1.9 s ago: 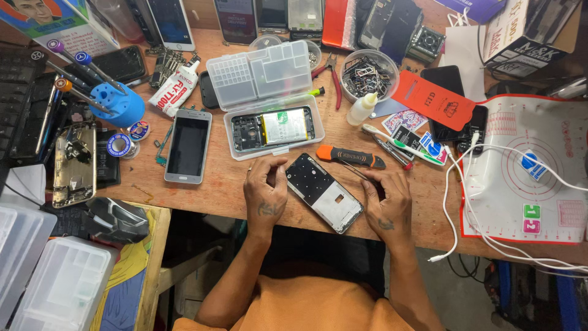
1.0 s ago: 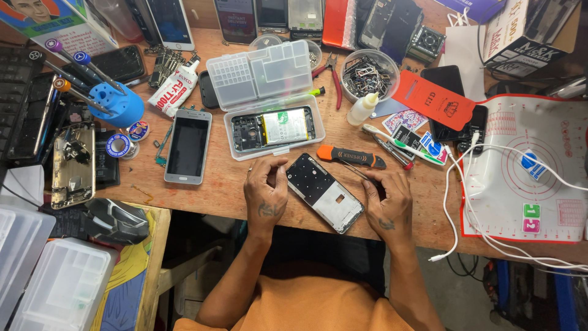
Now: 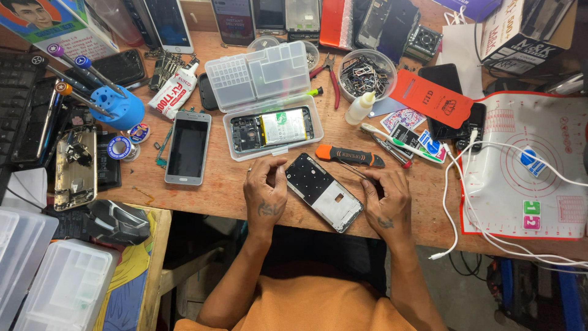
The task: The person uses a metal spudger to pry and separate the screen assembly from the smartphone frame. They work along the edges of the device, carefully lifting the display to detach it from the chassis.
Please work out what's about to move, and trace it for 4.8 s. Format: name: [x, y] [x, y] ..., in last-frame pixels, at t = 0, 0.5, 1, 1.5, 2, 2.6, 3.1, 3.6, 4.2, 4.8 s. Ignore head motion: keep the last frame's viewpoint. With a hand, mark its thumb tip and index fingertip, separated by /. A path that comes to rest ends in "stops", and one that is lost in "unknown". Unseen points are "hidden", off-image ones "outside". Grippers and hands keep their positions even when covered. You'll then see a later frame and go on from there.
black and silver phone frame: [323, 192] [323, 192] [323, 192] [320, 189] [316, 185] [301, 189] stops
thin metal tweezers-like spudger: [359, 174] [359, 174] [371, 177] [360, 184] [348, 192] [353, 185] [328, 194] [354, 189] [338, 210] [335, 216]
left hand: [282, 167]/[285, 162] [282, 166]/[286, 163] [282, 166]/[286, 163] [280, 166]/[284, 161] [310, 202]/[303, 166] [305, 205]/[302, 170] [303, 218]/[308, 177] [302, 210]/[300, 179] [298, 196]/[303, 189] [299, 199]/[299, 188]
right hand: [363, 181]/[366, 175] [363, 181]/[366, 174] [367, 179]/[371, 174] [319, 222]/[345, 185] [316, 223]/[339, 187] [348, 195]/[344, 184] [319, 194]/[319, 183] [343, 189]/[345, 195] [339, 210]/[334, 198] [324, 206]/[330, 200]

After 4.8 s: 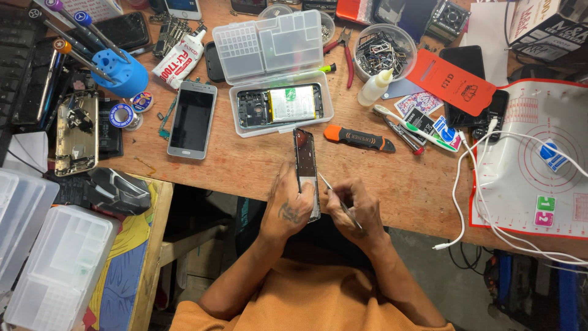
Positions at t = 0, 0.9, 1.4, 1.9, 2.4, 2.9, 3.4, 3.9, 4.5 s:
thin metal tweezers-like spudger: [340, 201] [331, 202] [337, 192] [343, 197] [345, 197] [345, 198] [342, 196] [347, 190] [355, 186]
left hand: [304, 182]/[305, 170] [305, 183]/[307, 176] [308, 181]/[310, 176] [316, 173]/[292, 138] [314, 169]/[307, 148] stops
right hand: [330, 191]/[336, 185] [323, 196]/[331, 193] [331, 187]/[336, 183] [336, 188]/[343, 185] [337, 189]/[344, 186] [338, 190]/[345, 188] [333, 183]/[340, 182] [338, 179]/[341, 179] [343, 174]/[347, 176]

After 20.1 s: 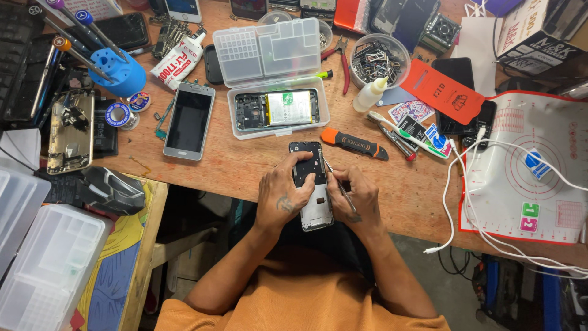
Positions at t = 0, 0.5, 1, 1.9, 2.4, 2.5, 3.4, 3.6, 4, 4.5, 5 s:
thin metal tweezers-like spudger: [341, 187] [340, 179] [341, 187] [336, 184] [348, 175] [348, 176] [340, 178] [343, 177] [354, 172] [375, 173] [372, 187]
left hand: [312, 176]/[307, 157] [312, 177]/[308, 157] [314, 178]/[309, 158] [313, 176]/[306, 156] [312, 178]/[307, 157] [312, 180]/[309, 159] [314, 186]/[315, 163] [315, 186]/[316, 164] [314, 187]/[314, 165] [316, 175]/[307, 148] [327, 187]/[323, 191]
right hand: [330, 176]/[338, 175] [331, 170]/[340, 171] [333, 176]/[341, 176] [327, 176]/[332, 171] [335, 169]/[338, 159] [335, 169]/[337, 156] [330, 157]/[336, 155] [331, 157]/[337, 156] [341, 155]/[345, 156] [364, 162]/[357, 165] [367, 179]/[361, 182]

